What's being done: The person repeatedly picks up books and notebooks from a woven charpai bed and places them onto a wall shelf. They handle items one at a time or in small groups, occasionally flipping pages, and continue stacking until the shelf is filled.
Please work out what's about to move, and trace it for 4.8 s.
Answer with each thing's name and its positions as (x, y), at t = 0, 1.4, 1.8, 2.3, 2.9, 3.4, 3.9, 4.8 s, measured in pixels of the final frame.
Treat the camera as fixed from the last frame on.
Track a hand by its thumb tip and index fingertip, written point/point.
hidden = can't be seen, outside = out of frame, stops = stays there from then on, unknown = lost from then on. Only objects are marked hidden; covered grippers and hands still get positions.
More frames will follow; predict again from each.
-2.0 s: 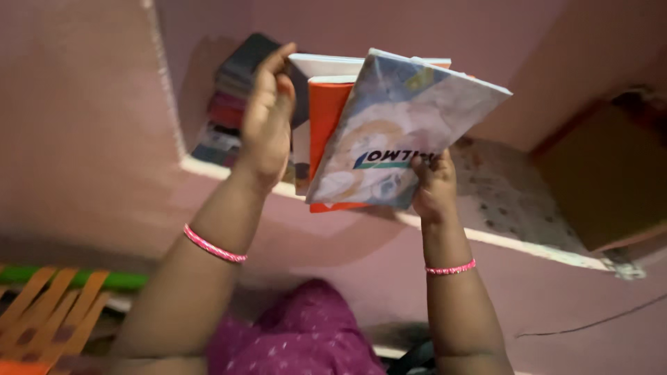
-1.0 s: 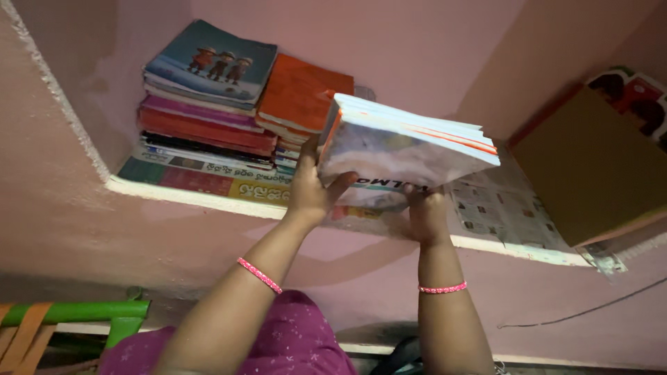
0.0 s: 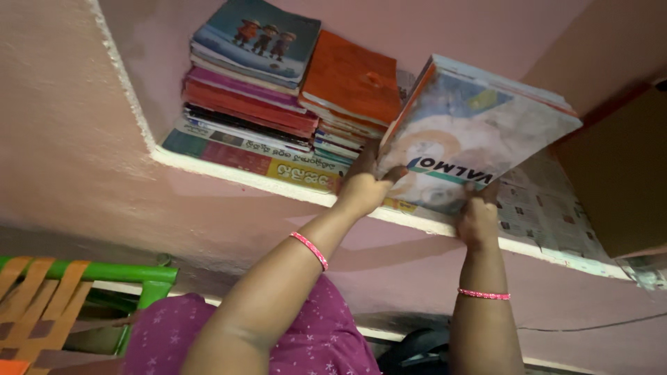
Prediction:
stack of notebooks with grey VALMO cover: (469, 135) (261, 13) (256, 8) outside (252, 24) (252, 24) hidden hidden
left hand: (407, 169)/(387, 133) (226, 72)/(214, 46) (234, 75)/(217, 39) (233, 73)/(214, 36) (210, 82)/(211, 45) (192, 124)/(185, 96) (35, 334)/(8, 327) outside
right hand: (471, 186)/(488, 173) (302, 17)/(306, 24) (294, 8)/outside (272, 56)/(258, 16) (226, 153)/(225, 100) (230, 145)/(223, 119) (252, 147)/(239, 124) (118, 293)/(74, 247)

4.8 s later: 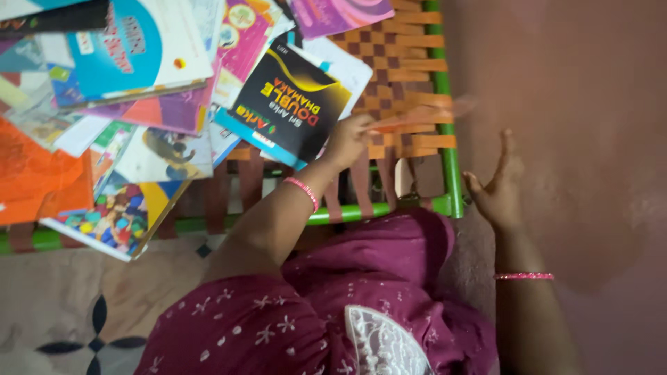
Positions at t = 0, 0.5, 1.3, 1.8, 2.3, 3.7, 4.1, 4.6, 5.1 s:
orange-covered notebook: (417, 115) (472, 138) (467, 141) (467, 140) (464, 137) (499, 123) (512, 116) (504, 106) (578, 93)
black Double Dhamaka booklet: (287, 104) (289, 98) (359, 142) (377, 171) stops
blue and white Amazing Dhamaka booklet: (130, 44) (130, 44) (130, 44) (130, 44) (130, 44) (141, 20) (180, 8) (286, 1) (286, 1)
pink and purple notebook: (162, 109) (162, 109) (162, 109) (162, 109) (162, 109) (162, 109) (162, 109) (172, 93) (379, 64)
white and teal booklet: (344, 68) (344, 68) (338, 76) (352, 101) stops
left hand: (377, 134)/(375, 125) (293, 122)/(243, 113) (337, 137)/(320, 131) (274, 122)/(242, 102) (317, 129)/(291, 108) (240, 52)/(238, 50) (276, 74)/(260, 60) (213, 86)/(184, 89) (363, 121)/(363, 97)
right hand: (466, 173)/(503, 133) (510, 161)/(519, 156) (506, 161)/(515, 155) (505, 157)/(516, 152) (503, 152)/(513, 142) (519, 143)/(531, 137) (530, 139)/(543, 129) (525, 134)/(539, 126) (583, 142)/(598, 120)

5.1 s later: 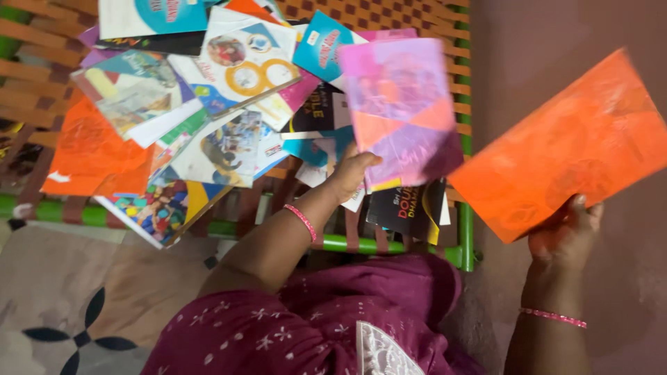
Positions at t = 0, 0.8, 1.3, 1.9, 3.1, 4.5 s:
orange-covered notebook: (563, 146) (468, 180) (510, 163) (570, 151) outside outside
pink and purple notebook: (398, 109) (424, 246) (440, 225) (473, 228) hidden hidden
white notebook with yellow rings on cover: (240, 65) (240, 65) (248, 63) (401, 96) hidden hidden
left hand: (379, 156)/(381, 136) (409, 155)/(407, 142) (240, 102)/(208, 100) (379, 83)/(380, 73) outside outside
right hand: (575, 194)/(588, 177) (491, 196)/(510, 169) (524, 190)/(554, 168) (583, 199)/(622, 173) outside outside

